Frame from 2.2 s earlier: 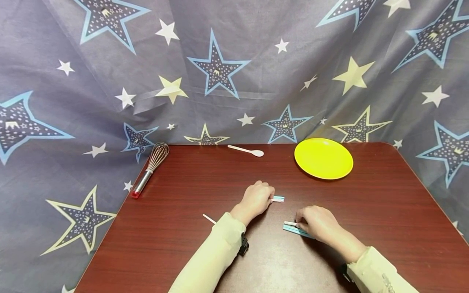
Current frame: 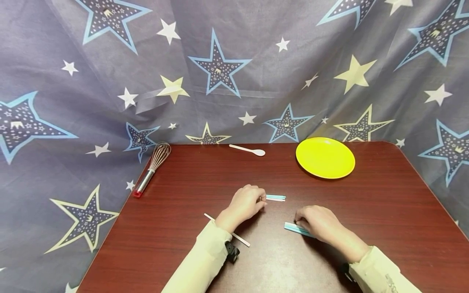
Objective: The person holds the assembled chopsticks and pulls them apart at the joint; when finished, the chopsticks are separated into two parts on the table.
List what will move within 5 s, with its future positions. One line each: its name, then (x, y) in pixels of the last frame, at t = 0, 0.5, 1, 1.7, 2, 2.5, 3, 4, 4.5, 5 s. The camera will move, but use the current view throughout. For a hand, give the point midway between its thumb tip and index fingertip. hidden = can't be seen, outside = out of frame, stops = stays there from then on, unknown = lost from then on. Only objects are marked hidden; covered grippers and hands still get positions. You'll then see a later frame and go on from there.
pink chopstick tip section: (213, 219) (213, 219) (213, 219) hidden hidden hidden hidden (229, 220) (238, 217) (251, 220)
pink chopstick handle section: (239, 238) (239, 238) (239, 238) (239, 238) (239, 238) (239, 238) (237, 239) (252, 224) (263, 217) (270, 219)
left hand: (259, 203) (250, 209) (240, 213) (229, 218) (229, 219) (229, 219) (231, 219) (234, 219) (236, 217) (249, 219)
right hand: (293, 222) (285, 221) (273, 221) (253, 228) (246, 234) (240, 236) (240, 239) (254, 221) (264, 215) (266, 218)

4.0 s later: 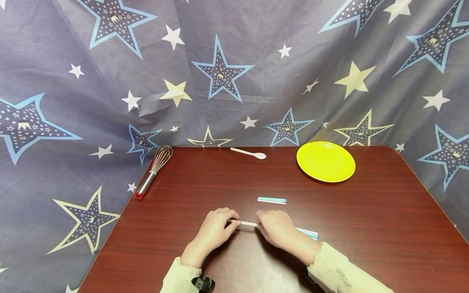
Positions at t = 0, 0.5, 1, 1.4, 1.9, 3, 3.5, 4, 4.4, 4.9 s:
pink chopstick tip section: (232, 221) (241, 218) (253, 221) (260, 221) (265, 220) (269, 220) (269, 220) (269, 218) (264, 211) (260, 210)
pink chopstick handle section: (254, 225) (266, 217) (271, 220) (276, 220) (277, 219) (281, 220) (282, 219) (286, 217) (297, 212) (302, 218)
left hand: (236, 222) (237, 219) (251, 221) (260, 221) (265, 220) (269, 223) (271, 221) (268, 218) (260, 211) (254, 211)
right hand: (255, 224) (266, 217) (267, 220) (266, 224) (271, 222) (276, 223) (275, 222) (278, 216) (289, 211) (294, 218)

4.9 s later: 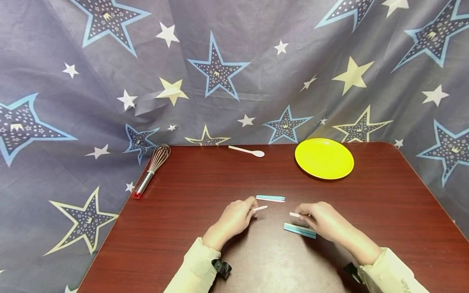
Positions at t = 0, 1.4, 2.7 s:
pink chopstick tip section: (257, 209) (269, 203) (272, 202)
left hand: (252, 210) (260, 202) (260, 200)

